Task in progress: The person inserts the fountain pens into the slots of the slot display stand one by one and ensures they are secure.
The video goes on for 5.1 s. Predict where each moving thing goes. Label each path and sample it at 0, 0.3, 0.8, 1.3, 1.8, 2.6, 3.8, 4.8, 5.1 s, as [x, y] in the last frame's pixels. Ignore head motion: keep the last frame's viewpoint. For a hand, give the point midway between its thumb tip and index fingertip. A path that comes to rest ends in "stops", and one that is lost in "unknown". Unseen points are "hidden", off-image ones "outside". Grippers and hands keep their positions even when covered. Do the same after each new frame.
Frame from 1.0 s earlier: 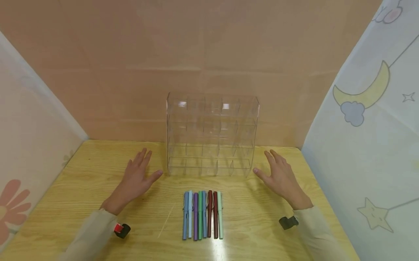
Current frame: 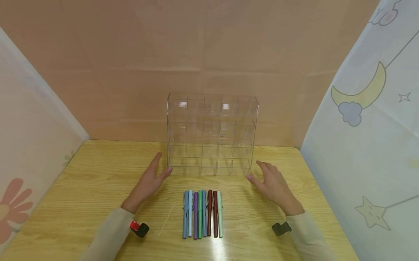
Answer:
pale mint green fountain pen: [220, 214] [220, 214] [220, 214] [220, 214] [220, 214] [220, 214] [221, 214] [231, 214] [230, 214]
left hand: [166, 160] [168, 158] [170, 157] stops
right hand: [257, 170] [256, 173] [254, 183] [250, 186] [237, 191] [225, 197] [220, 198] [227, 197] [227, 195]

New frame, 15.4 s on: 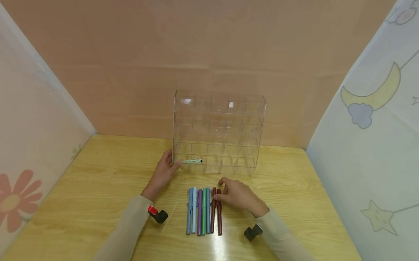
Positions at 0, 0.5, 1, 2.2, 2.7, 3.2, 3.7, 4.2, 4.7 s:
dark red fountain pen: [219, 212] [219, 212] [221, 211] [232, 207] [233, 199] [233, 195] [232, 184] [234, 175] [233, 165]
right hand: [219, 195] [217, 198] [219, 199] [227, 189] [233, 183] [238, 179] [240, 176] [241, 172] [239, 162]

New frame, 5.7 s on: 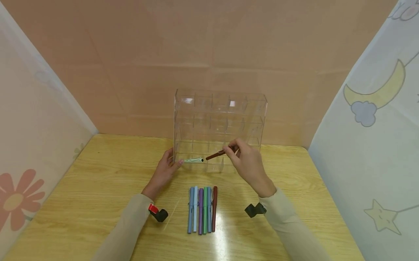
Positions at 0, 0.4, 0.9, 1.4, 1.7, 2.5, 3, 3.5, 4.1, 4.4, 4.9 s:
dark red fountain pen: [221, 153] [218, 155] [213, 158] [211, 161] stops
right hand: [229, 150] [223, 153] [220, 157] [218, 160] [217, 162] [216, 164] [217, 163] [225, 168] [223, 183] [218, 188] [215, 192]

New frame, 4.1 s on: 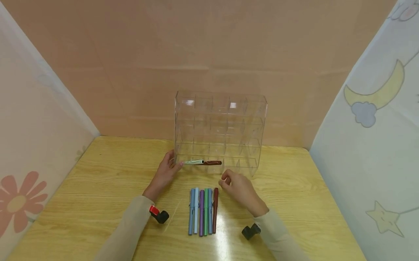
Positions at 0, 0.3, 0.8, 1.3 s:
right hand: [223, 185] [219, 189] [216, 193] [216, 195]

